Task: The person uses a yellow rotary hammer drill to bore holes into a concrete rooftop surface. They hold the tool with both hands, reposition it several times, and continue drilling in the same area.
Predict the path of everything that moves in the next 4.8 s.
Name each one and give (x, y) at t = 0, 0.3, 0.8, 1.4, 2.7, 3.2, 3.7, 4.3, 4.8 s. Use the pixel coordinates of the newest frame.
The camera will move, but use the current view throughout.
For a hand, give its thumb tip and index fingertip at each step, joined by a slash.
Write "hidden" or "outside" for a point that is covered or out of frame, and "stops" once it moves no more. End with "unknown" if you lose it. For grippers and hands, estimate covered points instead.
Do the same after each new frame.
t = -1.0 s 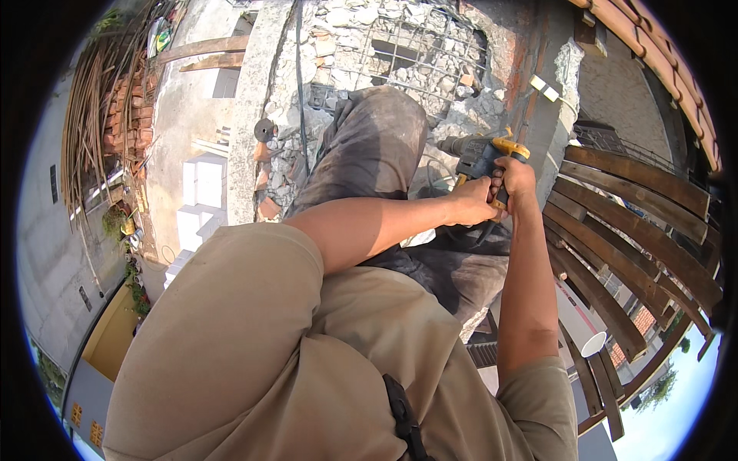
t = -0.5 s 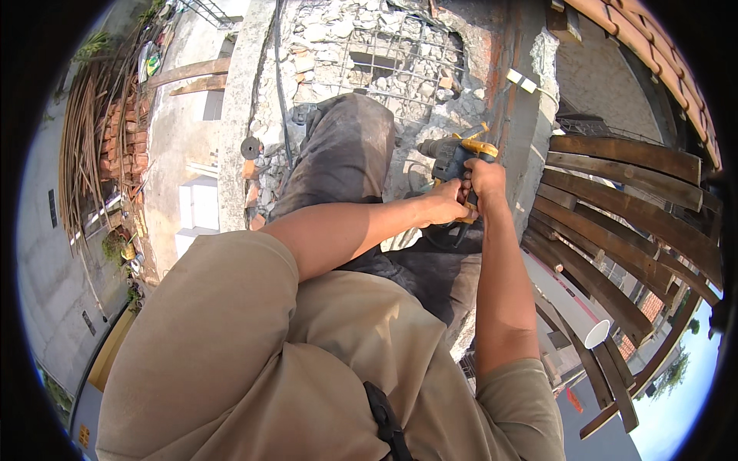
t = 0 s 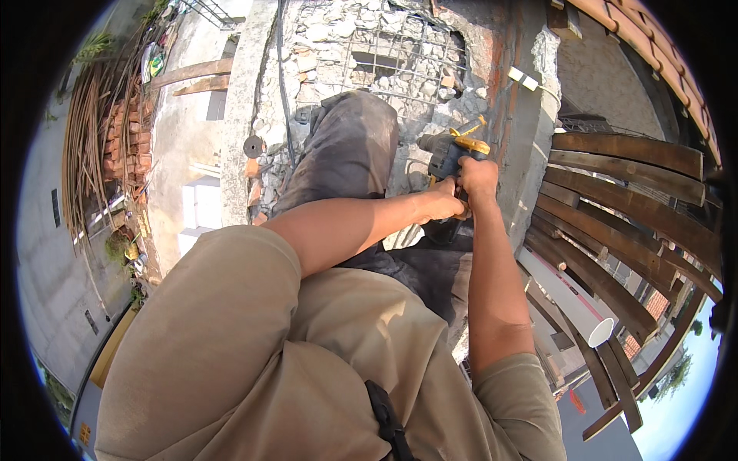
yellow and gray rotary hammer drill: (450, 159) (430, 168) (449, 165) (427, 138) (433, 142) (436, 175) (405, 177) (410, 177) (447, 180)
left hand: (468, 215)/(453, 192) (445, 219)/(436, 200) (472, 223)/(465, 201) (460, 176)/(466, 165) (464, 181)/(468, 174) (454, 207)/(453, 206) (416, 171)/(414, 173) (413, 164)/(413, 161) (454, 175)/(448, 179)
right hand: (463, 160)/(462, 171) (439, 168)/(440, 177) (458, 169)/(469, 178) (434, 134)/(444, 136) (437, 139)/(447, 142) (454, 174)/(449, 179) (391, 193)/(409, 182) (386, 213)/(388, 206) (426, 199)/(434, 187)

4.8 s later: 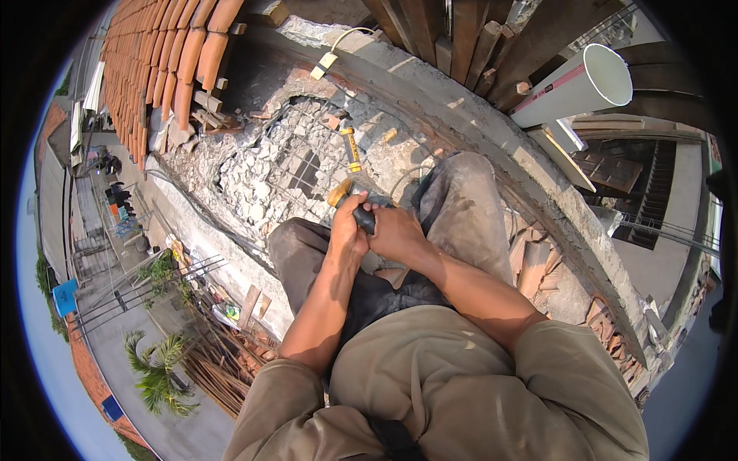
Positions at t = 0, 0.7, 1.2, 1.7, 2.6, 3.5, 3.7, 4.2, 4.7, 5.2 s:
yellow and gray rotary hammer drill: (363, 201) (364, 204) (351, 207) (350, 206) (362, 205) (365, 178) (364, 171) (352, 160) (336, 180) (341, 173)
left hand: (361, 192)/(363, 199) (344, 206)/(343, 218) (334, 212)/(333, 221) (330, 211)/(330, 221) (346, 206)/(347, 215) (349, 180)/(346, 189) (349, 167)/(345, 178) (331, 151)/(327, 162) (313, 176)/(311, 186) (318, 172)/(316, 183)
right hand: (367, 230)/(368, 213) (353, 243)/(361, 224) (342, 252)/(355, 240) (341, 250)/(353, 235) (361, 246)/(366, 225) (354, 220)/(362, 193) (348, 211)/(360, 186) (334, 194)/(344, 172) (325, 215)/(327, 191) (323, 210)/(330, 182)

